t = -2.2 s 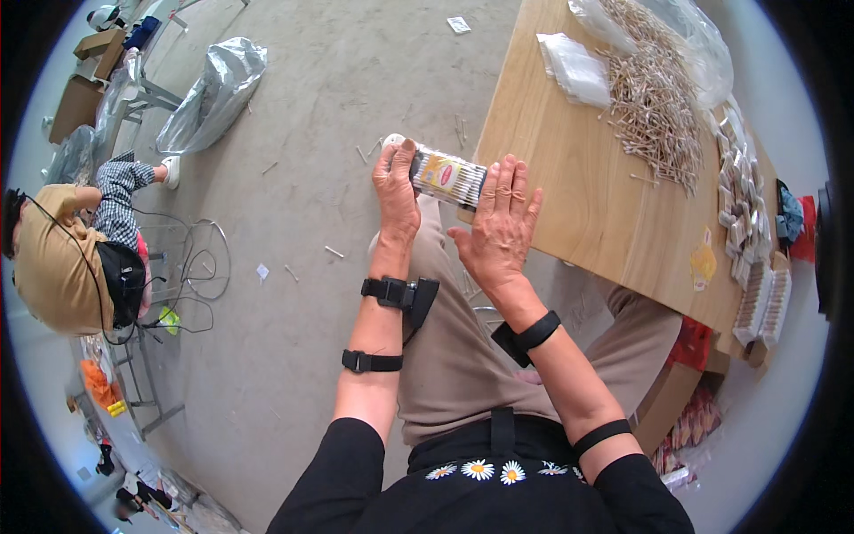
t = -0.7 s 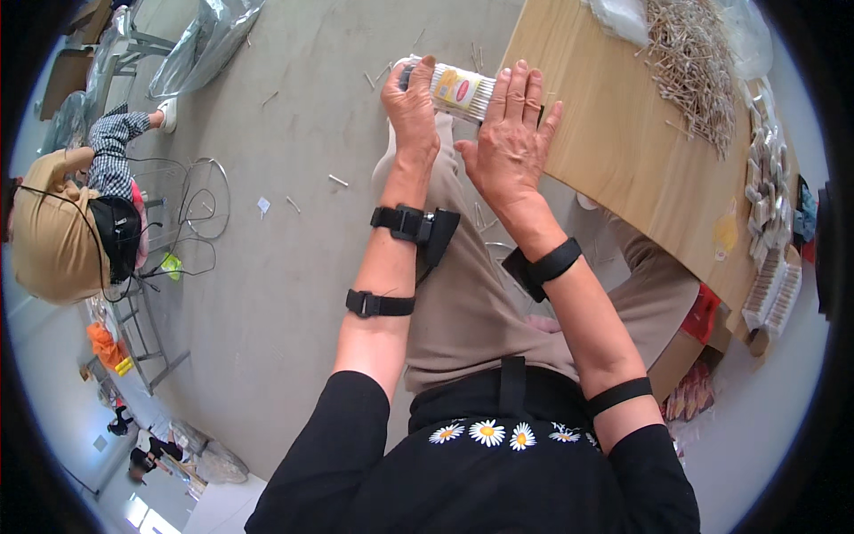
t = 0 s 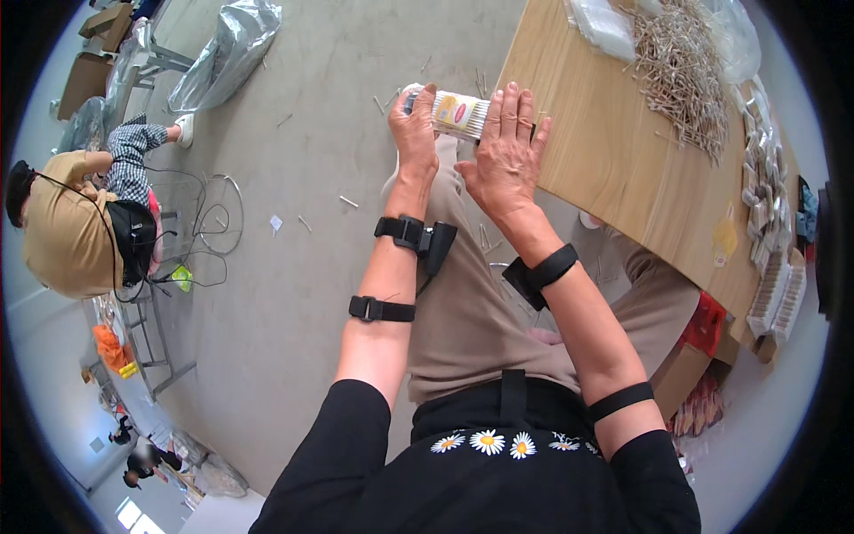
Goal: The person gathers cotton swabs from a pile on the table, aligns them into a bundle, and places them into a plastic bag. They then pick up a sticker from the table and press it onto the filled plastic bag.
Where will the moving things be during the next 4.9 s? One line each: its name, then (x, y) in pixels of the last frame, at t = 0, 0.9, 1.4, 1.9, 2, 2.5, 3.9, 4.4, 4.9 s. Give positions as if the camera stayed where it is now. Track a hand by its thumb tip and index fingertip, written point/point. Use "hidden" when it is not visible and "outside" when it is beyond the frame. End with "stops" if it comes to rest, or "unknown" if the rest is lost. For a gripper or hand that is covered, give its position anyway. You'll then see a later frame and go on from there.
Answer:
left hand: (430, 85)/(432, 93) (428, 74)/(429, 83) (425, 83)/(426, 92) (420, 83)/(422, 89) (419, 82)/(420, 87) (360, 107)/(360, 117) (574, 221)/(592, 171) (585, 236)/(603, 168) (577, 235)/(601, 172)

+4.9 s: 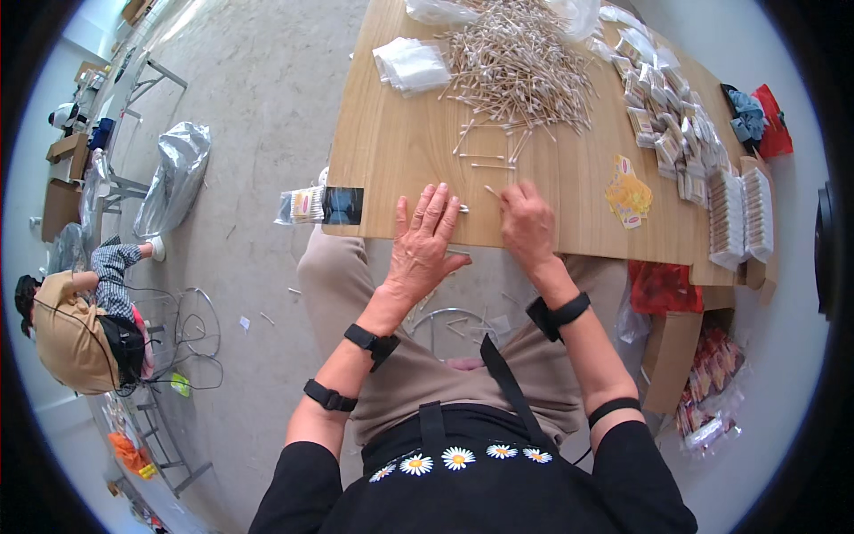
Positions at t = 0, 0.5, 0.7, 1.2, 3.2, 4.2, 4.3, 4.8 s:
left hand: (463, 263)/(456, 199) (463, 262)/(458, 200) (464, 263)/(456, 199) (470, 258)/(460, 185) (474, 253)/(459, 180) stops
right hand: (506, 202)/(510, 197) (482, 182)/(487, 177) (476, 179)/(480, 177) (472, 165)/(470, 161) (477, 166)/(480, 165) (515, 158)/(525, 159) (508, 168)/(515, 168) (479, 175)/(479, 173)

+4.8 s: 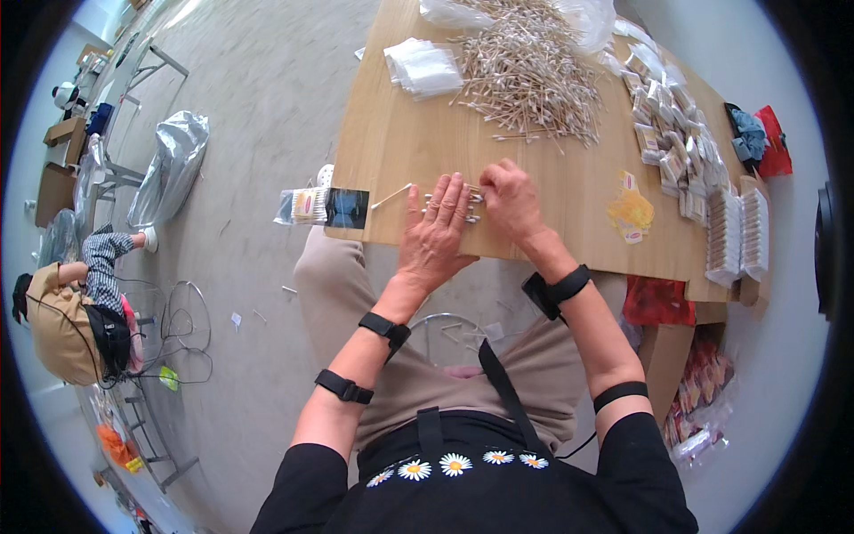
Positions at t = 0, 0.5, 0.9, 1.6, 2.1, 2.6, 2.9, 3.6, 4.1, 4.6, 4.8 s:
right hand: (485, 183)/(485, 181) (440, 160)/(441, 161) (526, 149)/(526, 146) (477, 183)/(480, 180) (525, 146)/(526, 144) (489, 173)/(485, 174) (489, 189)/(482, 188) (481, 328)/(482, 322) (460, 296)/(461, 267) (471, 301)/(470, 276) (475, 294)/(479, 284)

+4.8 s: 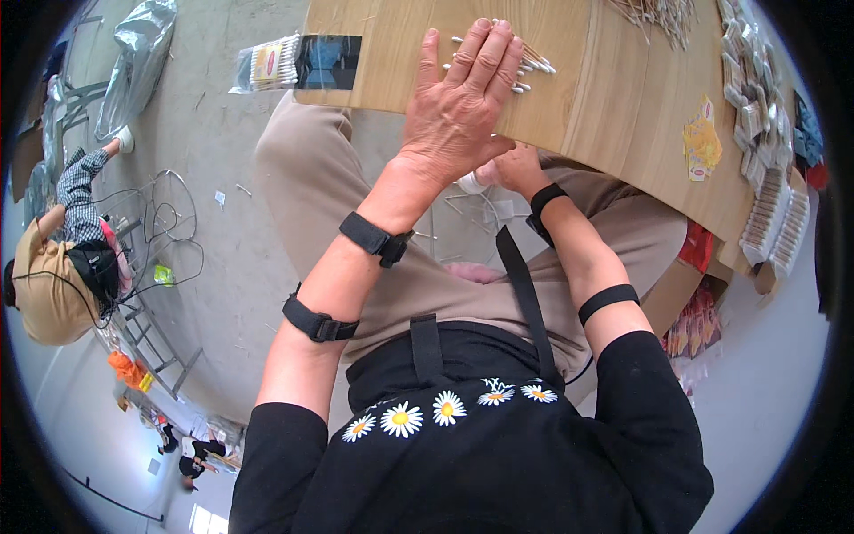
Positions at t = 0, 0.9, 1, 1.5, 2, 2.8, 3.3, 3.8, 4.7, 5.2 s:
left hand: (515, 140)/(521, 45) (525, 88)/(511, 17) (507, 89)/(498, 38) (387, 138)/(406, 135) (436, 125)/(441, 128) (455, 143)/(456, 135) (452, 139)/(451, 130) (447, 146)/(449, 136) (433, 104)/(433, 93) (424, 122)/(429, 110)
right hand: (491, 167)/(498, 156) (597, 78)/(610, 96) (599, 77)/(611, 96) (600, 77)/(610, 91) (596, 73)/(605, 86) (599, 80)/(610, 92) (590, 73)/(602, 87) stops

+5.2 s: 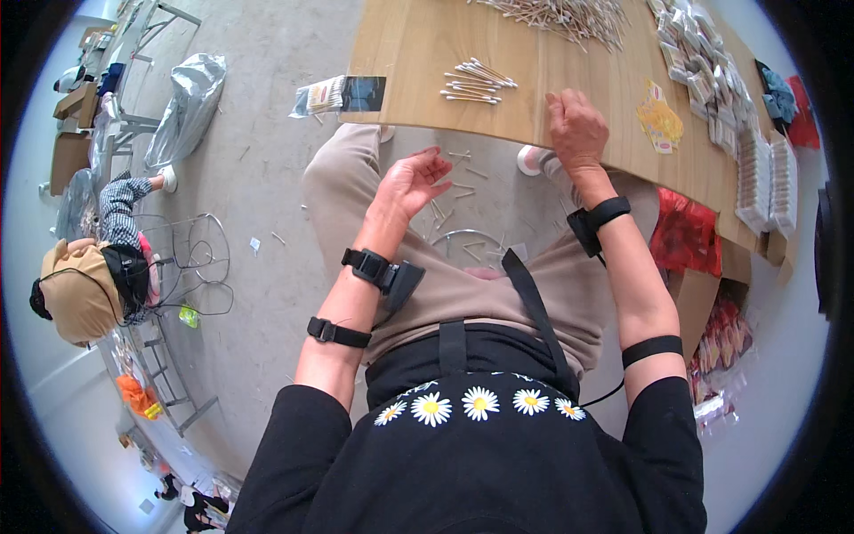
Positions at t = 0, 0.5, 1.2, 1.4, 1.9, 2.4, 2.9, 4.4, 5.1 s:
bundle of wooden cotton swabs: (478, 81) (478, 81) (478, 81) (478, 81) (478, 81) (478, 81) (475, 87) (455, 93) (456, 96)
left hand: (433, 155)/(437, 148) (409, 168)/(406, 139) (269, 100)/(271, 102) (267, 90)/(275, 95) (286, 80)/(303, 79) (380, 140)/(401, 134) (470, 163)/(451, 74) (464, 160)/(442, 84) (461, 155)/(449, 77)
right hand: (551, 96)/(563, 105) (547, 104)/(555, 113) (350, 263)/(324, 200) (306, 351)/(260, 268) (338, 263)/(330, 198) (445, 181)/(462, 123) (476, 154)/(502, 77) (469, 137)/(468, 71) (468, 135)/(467, 72)

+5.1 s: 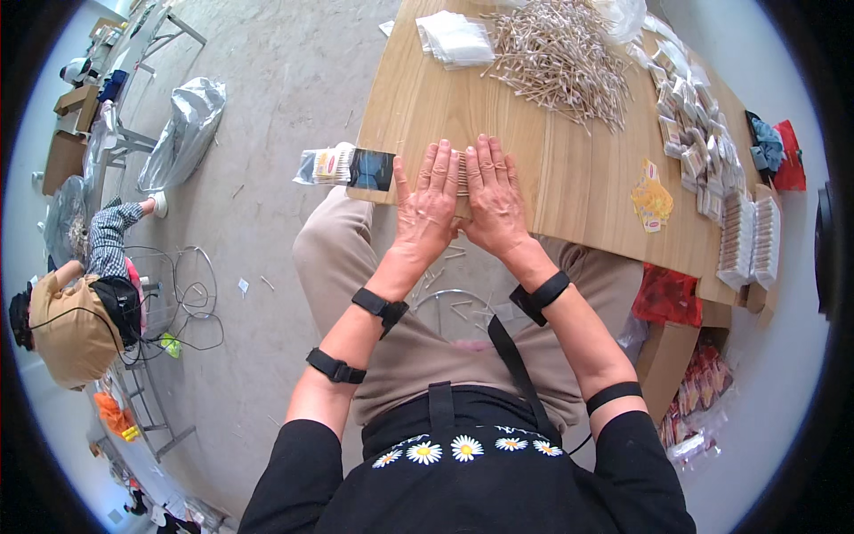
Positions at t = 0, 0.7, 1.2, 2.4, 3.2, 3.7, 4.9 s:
left hand: (458, 228)/(454, 153) (455, 218)/(456, 156) (448, 217)/(453, 154) (450, 223)/(449, 158) (448, 239)/(443, 197) (451, 236)/(441, 190) (454, 231)/(441, 176)
right hand: (467, 210)/(473, 149) (469, 208)/(470, 151) (476, 229)/(505, 158) (460, 219)/(466, 154) (466, 213)/(467, 154) unknown

